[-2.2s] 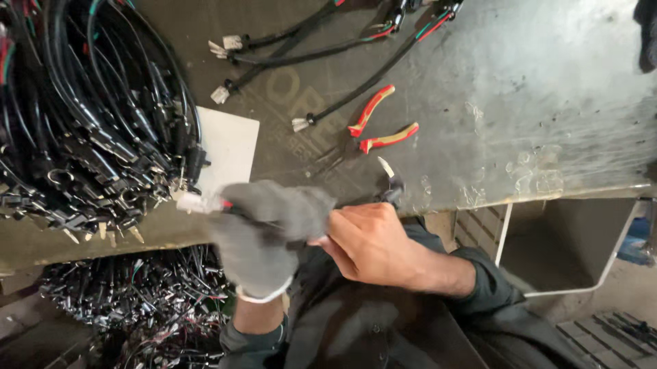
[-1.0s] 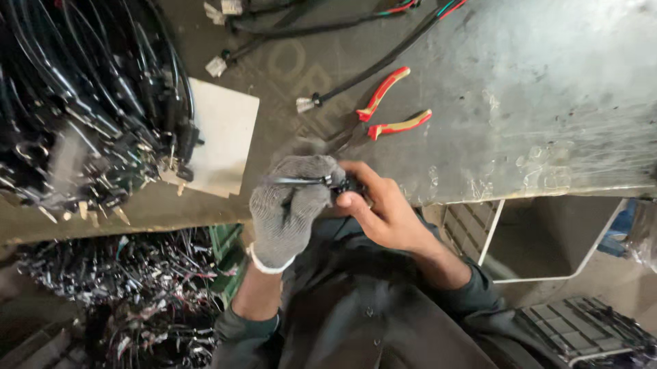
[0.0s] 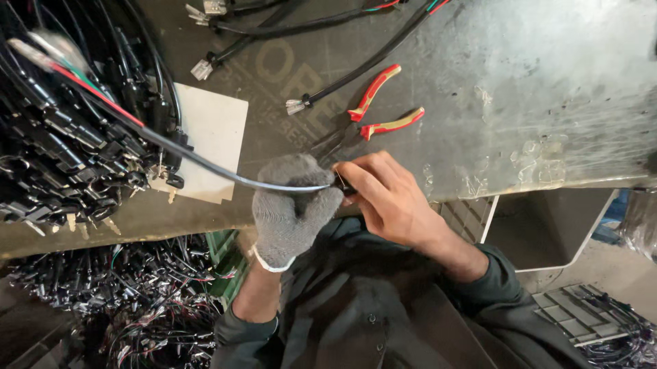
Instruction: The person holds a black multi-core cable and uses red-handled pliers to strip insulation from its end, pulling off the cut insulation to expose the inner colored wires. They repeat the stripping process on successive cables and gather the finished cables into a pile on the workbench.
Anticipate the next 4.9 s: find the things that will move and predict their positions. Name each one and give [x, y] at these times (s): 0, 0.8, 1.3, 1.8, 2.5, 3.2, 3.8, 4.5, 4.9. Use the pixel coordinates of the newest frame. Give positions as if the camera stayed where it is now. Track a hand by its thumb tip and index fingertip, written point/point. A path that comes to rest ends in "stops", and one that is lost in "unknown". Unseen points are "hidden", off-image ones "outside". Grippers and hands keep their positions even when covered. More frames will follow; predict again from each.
red and yellow pliers: [360, 124] [360, 124] [360, 124] [360, 124] [371, 118] [359, 182] [359, 175] [368, 187] [370, 200]
black cable with key switch: [241, 180] [239, 169] [246, 164] [280, 159] [277, 96] [380, 120] [331, 116] [378, 106] [411, 124]
left hand: [340, 197]/[325, 181] [333, 199]/[304, 156] [347, 215]/[348, 177] [344, 215]/[347, 208] [298, 175]/[308, 162] [321, 207]/[323, 157] [348, 206]/[312, 154] [327, 195]/[317, 165] [353, 234]/[343, 177]
right hand: [354, 196]/[343, 167] [341, 202]/[335, 173] [350, 206]/[338, 201] [351, 222]/[327, 201] [366, 140]/[384, 103] [351, 180]/[352, 166] [362, 180]/[355, 158] [371, 190]/[376, 174] [344, 190]/[357, 175]

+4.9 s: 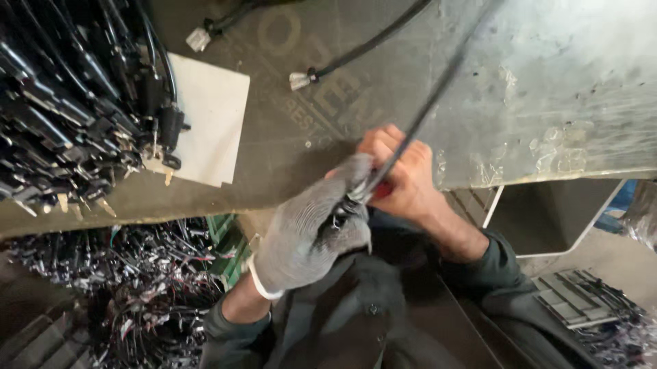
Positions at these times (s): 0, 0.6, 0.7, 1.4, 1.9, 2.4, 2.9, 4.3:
red and yellow pliers: [380, 187] [372, 177] [376, 176] [390, 190] [391, 120] stops
black cable with key switch: [429, 106] [403, 104] [418, 110] [430, 136] hidden hidden hidden hidden
black cable with key switch: [380, 37] [380, 37] [380, 37] [380, 37] [402, 31] hidden [290, 248] [232, 196]
left hand: [360, 222]/[352, 162] [359, 199]/[329, 138] [364, 199]/[336, 137] [367, 231]/[364, 169] [158, 143]/[63, 104] [386, 173]/[400, 150] [227, 193]/[284, 198] [333, 190]/[329, 165]
right hand: [350, 175]/[365, 159] [362, 171]/[372, 154] [355, 164]/[379, 159] [354, 168]/[372, 164] [417, 27]/[415, 5] [524, 140]/[473, 154] [322, 212]/[322, 193] [347, 192]/[356, 146]

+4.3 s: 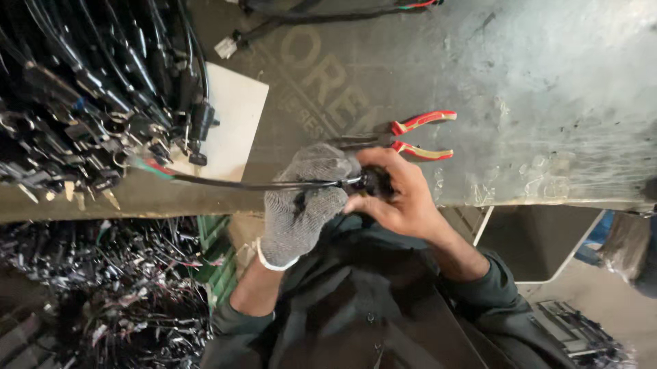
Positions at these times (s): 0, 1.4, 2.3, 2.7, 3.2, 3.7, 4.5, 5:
red and yellow pliers: [398, 137] [398, 137] [397, 139] [412, 166] [378, 185] [375, 193] [373, 193] [364, 164]
black cable with key switch: [272, 186] [263, 143] [274, 83] [428, 99] [420, 120] [399, 110] [435, 156] [300, 158]
left hand: [342, 198]/[340, 174] [348, 200]/[352, 170] [308, 173]/[317, 151] [363, 228]/[355, 187] [355, 231]/[344, 159] [351, 211]/[325, 171] [359, 247]/[366, 185] [325, 190]/[290, 133]
right hand: [351, 202]/[363, 160] [362, 187]/[351, 180] [374, 169]/[396, 120] [374, 177]/[367, 161] [351, 184]/[373, 167] [350, 188]/[373, 176] [329, 202]/[356, 184] [346, 176]/[367, 142]

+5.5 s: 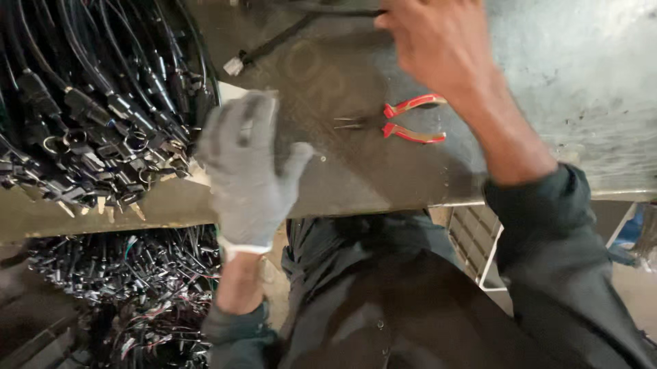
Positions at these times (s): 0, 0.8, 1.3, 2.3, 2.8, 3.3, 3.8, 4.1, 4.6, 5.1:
black cable with key switch: [344, 11] [321, 265] [302, 180] [269, 159] [242, 182] [276, 230] [264, 196] [256, 178] [246, 185] [245, 168]
left hand: [307, 153]/[265, 105] [365, 190]/[381, 184] [337, 209]/[348, 191] [314, 174]/[315, 149] [342, 205]/[330, 186] [352, 207]/[333, 192] [342, 188]/[314, 179] [337, 185]/[318, 166] [339, 201]/[312, 159] [346, 196]/[323, 163]
right hand: [385, 21]/[393, 15] [356, 271]/[333, 261] [369, 194]/[383, 167] [348, 194]/[354, 154] [354, 207]/[356, 174] [359, 195]/[349, 170] [365, 188]/[353, 164] [355, 197]/[350, 170] [351, 201]/[349, 175] [349, 199]/[351, 175]

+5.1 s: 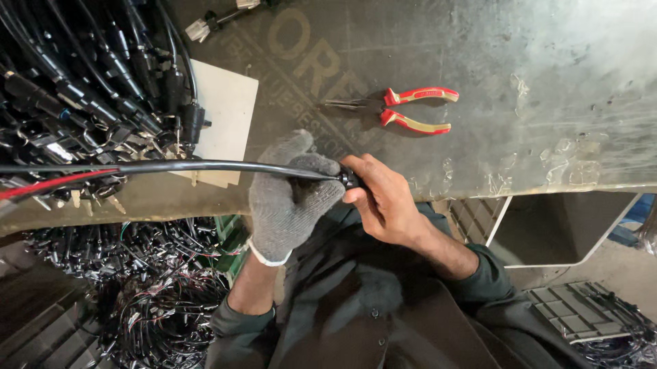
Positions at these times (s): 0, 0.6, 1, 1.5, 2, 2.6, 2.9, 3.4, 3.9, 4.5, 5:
red and yellow pliers: [390, 107] [390, 107] [390, 107] [390, 107] [391, 103] [368, 174] [370, 179] [368, 183] [377, 186] [374, 193] [377, 125]
black cable with key switch: [221, 165] [297, 106] [266, 172] [337, 109] [353, 95] [460, 129] [454, 124] [449, 115] [422, 120] [462, 165] hidden
left hand: [341, 188]/[315, 151] [344, 190]/[319, 143] [334, 213]/[336, 179] [334, 197]/[340, 177] [312, 177]/[318, 155] [327, 219]/[338, 171] [340, 228]/[334, 151] [355, 216]/[313, 168] [332, 193]/[318, 163] [359, 245]/[348, 177] [109, 129]/outside
right hand: [344, 189]/[346, 163] [346, 185]/[338, 189] [336, 200]/[330, 198] [347, 190]/[338, 167] [372, 140]/[399, 80] [355, 167]/[351, 139] [338, 186]/[365, 166] [343, 182]/[365, 169] [371, 194]/[380, 177] [333, 194]/[360, 176] [357, 106]/[365, 42]

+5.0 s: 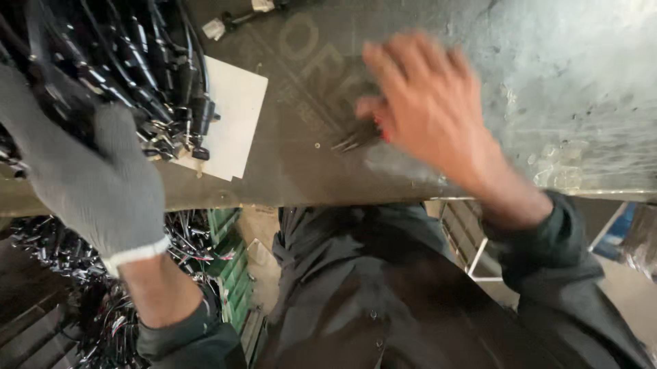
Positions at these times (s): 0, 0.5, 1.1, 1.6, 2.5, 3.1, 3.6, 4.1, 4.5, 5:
black cable with key switch: hidden hidden [364, 214] [279, 188] [282, 122] [249, 195] [240, 200] [268, 136] [262, 172] [283, 110]
left hand: [126, 116]/[23, 71] [330, 156]/[303, 109] [369, 215]/[373, 180] [295, 205]/[318, 188] [312, 176]/[320, 147] [343, 192]/[327, 172] [341, 193]/[334, 176] [338, 186]/[330, 157] [354, 204]/[354, 168] [342, 185]/[349, 179]

